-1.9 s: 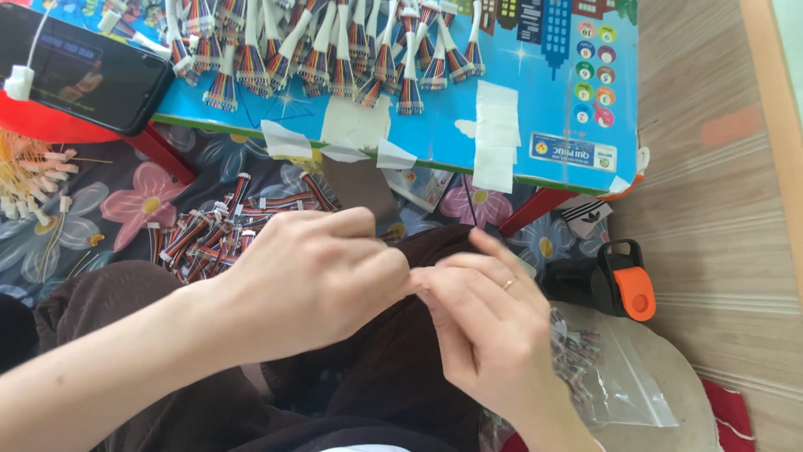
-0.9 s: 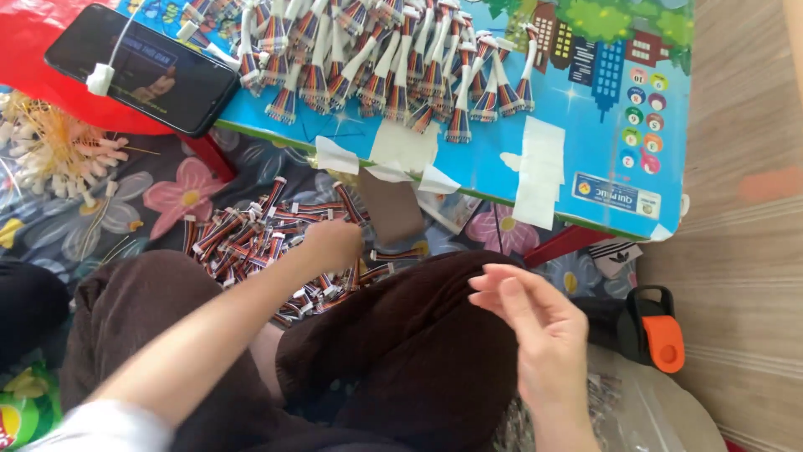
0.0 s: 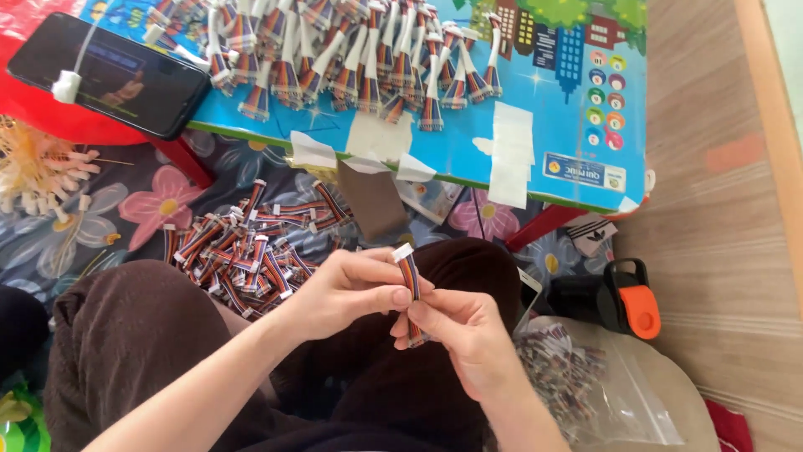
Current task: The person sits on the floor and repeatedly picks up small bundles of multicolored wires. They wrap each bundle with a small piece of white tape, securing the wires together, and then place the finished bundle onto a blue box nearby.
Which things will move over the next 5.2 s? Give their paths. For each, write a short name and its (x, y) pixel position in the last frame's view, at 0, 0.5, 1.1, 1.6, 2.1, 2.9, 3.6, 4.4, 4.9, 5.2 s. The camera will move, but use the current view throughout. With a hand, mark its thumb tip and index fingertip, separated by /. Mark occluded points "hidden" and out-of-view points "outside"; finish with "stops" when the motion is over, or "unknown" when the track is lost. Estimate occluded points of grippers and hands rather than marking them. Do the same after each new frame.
multicolored wire bundle: (410, 291) (633, 138) (625, 119) (620, 116) (623, 110) (606, 141) (571, 257) (625, 270) (615, 271) (603, 275)
piece of white tape: (508, 186) (508, 186) (508, 186) (508, 186) (518, 194) (505, 292) (493, 298) (543, 270) (525, 250) (501, 286)
left hand: (405, 301)/(421, 297) (501, 159)/(505, 156) (535, 138)/(526, 143) (533, 139)/(525, 139) (533, 144)/(529, 138) (495, 249)/(480, 239) (479, 261)/(495, 208) (487, 196)/(506, 180) (510, 260)/(512, 253) (489, 287)/(475, 282)
right hand: (418, 311)/(400, 312) (607, 165)/(596, 167) (616, 133)/(610, 128) (611, 132)/(601, 128) (618, 128)/(607, 122) (600, 161)/(586, 165) (507, 283)/(555, 285) (579, 278)/(605, 293) (562, 286)/(585, 299) (542, 282)/(580, 300)

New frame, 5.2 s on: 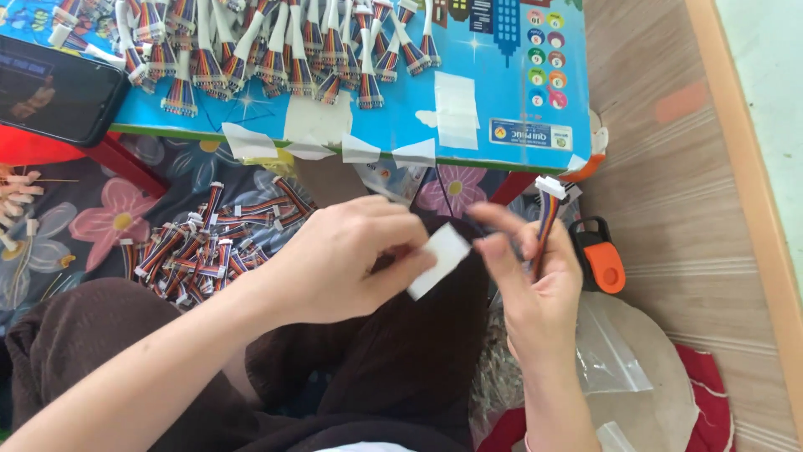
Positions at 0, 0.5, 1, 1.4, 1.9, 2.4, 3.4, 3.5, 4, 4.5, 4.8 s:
multicolored wire bundle: (543, 235) (539, 243) (516, 299) (492, 318) (550, 253) (539, 247) (618, 244) (653, 258) (630, 273) (561, 330) (607, 272)
piece of white tape: hidden hidden hidden hidden hidden hidden (481, 277) (460, 269) (483, 171) (472, 166) (472, 166)
piece of white tape: (439, 260) (439, 251) (432, 230) (436, 233) (448, 244) (449, 253) (521, 257) (554, 241) (526, 240) (519, 225) (505, 234)
left hand: (426, 262)/(411, 259) (402, 235)/(404, 226) (426, 259)/(427, 249) (427, 266)/(430, 253) (428, 260)/(431, 244) (428, 251)/(424, 243) (458, 275)/(463, 279) (467, 238)/(464, 237) (512, 179)/(521, 139) (498, 254)/(503, 242) (487, 255)/(489, 241)
right hand: (484, 250)/(524, 264) (470, 260)/(514, 275) (450, 269)/(493, 301) (448, 270)/(485, 302) (472, 265)/(523, 276) (460, 265)/(507, 276) (562, 256)/(596, 267) (591, 254)/(621, 277) (550, 265)/(596, 286) (508, 268)/(528, 319) (520, 268)/(564, 289)

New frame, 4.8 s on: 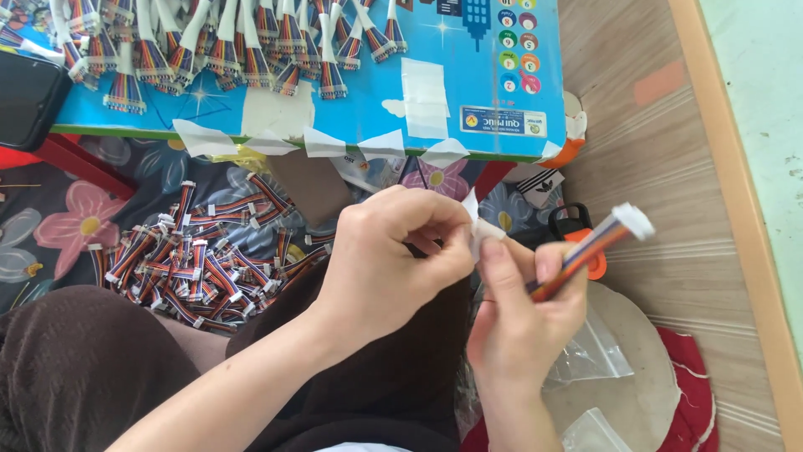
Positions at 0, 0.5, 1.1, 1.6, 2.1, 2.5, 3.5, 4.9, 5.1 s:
multicolored wire bundle: (582, 257) (588, 235) (692, 259) (583, 251) (411, 304) (366, 284) (272, 317) (306, 317) (355, 290)
piece of white tape: hidden hidden (517, 147) (497, 159) stops
piece of white tape: (479, 223) (497, 256) (576, 231) (477, 240) (325, 318) (264, 335) (245, 225) (293, 330) (311, 324)
left hand: (459, 245)/(461, 231) (475, 259)/(487, 254) (512, 153)/(517, 101) (454, 248)/(442, 242) (315, 330)/(300, 324) (233, 354)/(238, 321) (257, 324)/(234, 244) (268, 325)/(266, 316) (293, 326)/(293, 312)
right hand: (495, 257)/(540, 277) (521, 256)/(566, 259) (615, 252)/(651, 274) (512, 269)/(552, 272) (355, 328)/(383, 336) (319, 324)/(357, 322) (299, 326)/(280, 338) (334, 343)/(322, 327) (365, 312)/(353, 294)

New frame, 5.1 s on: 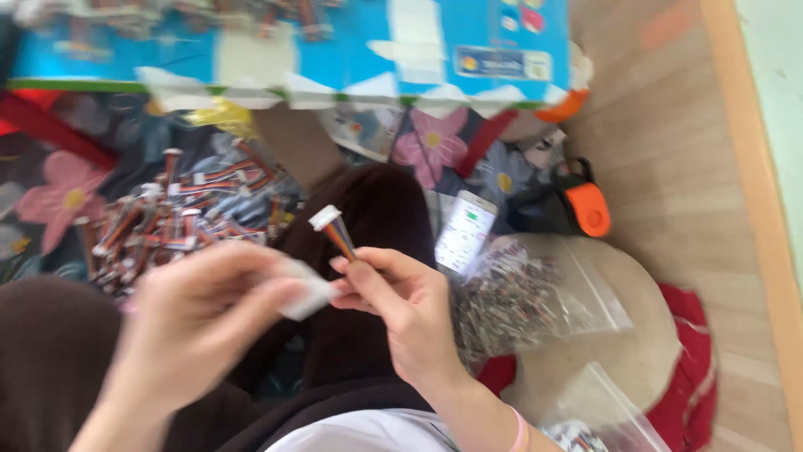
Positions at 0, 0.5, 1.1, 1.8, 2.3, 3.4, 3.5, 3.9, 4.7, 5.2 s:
multicolored wire bundle: (349, 254) (282, 264) (259, 270) (258, 306) (245, 308) hidden hidden hidden hidden hidden
multicolored wire bundle: hidden hidden hidden hidden hidden hidden hidden hidden (322, 275) (288, 289)
piece of white tape: (305, 289) (275, 281) (265, 281) (259, 306) (243, 309) hidden hidden hidden hidden hidden
left hand: (286, 292)/(285, 277) (273, 280)/(269, 286) (244, 258)/(244, 212) (231, 339)/(230, 325) (229, 333)/(227, 305) outside unknown
right hand: (361, 275)/(347, 258) (301, 297)/(289, 269) (293, 300)/(290, 290) (290, 316)/(284, 301) (278, 320)/(258, 303) (324, 241)/(320, 196) (351, 234)/(345, 195) (325, 251)/(317, 224) (321, 246)/(312, 256) (313, 299)/(292, 304)

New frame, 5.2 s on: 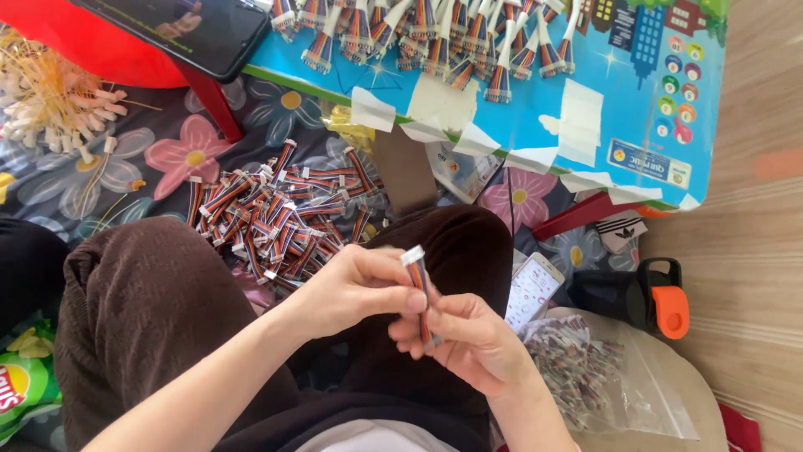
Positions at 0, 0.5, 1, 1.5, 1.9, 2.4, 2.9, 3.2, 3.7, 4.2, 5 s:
multicolored wire bundle: (422, 299) (457, 261) (458, 254) (463, 268) (451, 249) (442, 252) (430, 280) (424, 291) (422, 303) (417, 305) (408, 300)
piece of white tape: (373, 109) (394, 178) (416, 244) (413, 282) (434, 266) (426, 256) (424, 255) (417, 272) (418, 298) (410, 302) hidden
left hand: (420, 302)/(426, 306) (385, 110)/(387, 78) (413, 240)/(411, 140) (402, 268)/(418, 262) (431, 271)/(414, 264) (433, 261)/(412, 261) (394, 245)/(409, 293) (403, 302)/(408, 300) (404, 321)/(400, 314) (395, 304)/(395, 303) (406, 308)/(377, 303)
right hand: (433, 313)/(409, 311) (464, 271)/(447, 269) (466, 269)/(442, 268) (476, 281)/(453, 286) (452, 278)/(444, 252) (457, 281)/(441, 255) (439, 294)/(447, 283) (429, 308)/(442, 301) (440, 312)/(433, 280) (431, 322)/(429, 303) (421, 306)/(412, 288)

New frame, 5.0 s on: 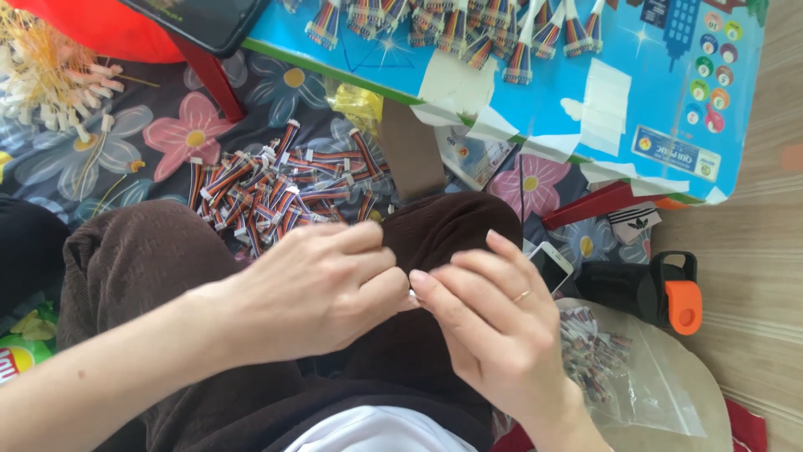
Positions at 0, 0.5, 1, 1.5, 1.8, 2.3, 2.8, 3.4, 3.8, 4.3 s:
multicolored wire bundle: hidden hidden hidden (391, 249) (407, 275) (507, 228) (517, 232) (474, 234) (467, 237) (453, 285)
piece of white tape: (437, 114) (437, 114) (437, 114) (437, 114) (437, 114) (471, 93) (478, 213) (467, 244) (456, 242) (448, 260)
left hand: (410, 302)/(380, 296) outside/(406, 16) (323, 219)/(322, 219) (388, 208)/(391, 202) (410, 283)/(414, 285) (481, 150)/(489, 88) (469, 219)/(464, 167) (469, 242)/(457, 240) (474, 243)/(456, 240) (434, 290)/(433, 284)
right hand: (425, 300)/(417, 281) (473, 261)/(453, 212) (482, 251)/(467, 213) (407, 258)/(380, 244) (419, 287)/(398, 270) (512, 243)/(500, 234) (522, 255)/(507, 242) (474, 263)/(467, 236) (477, 276)/(473, 252) (448, 300)/(463, 294)

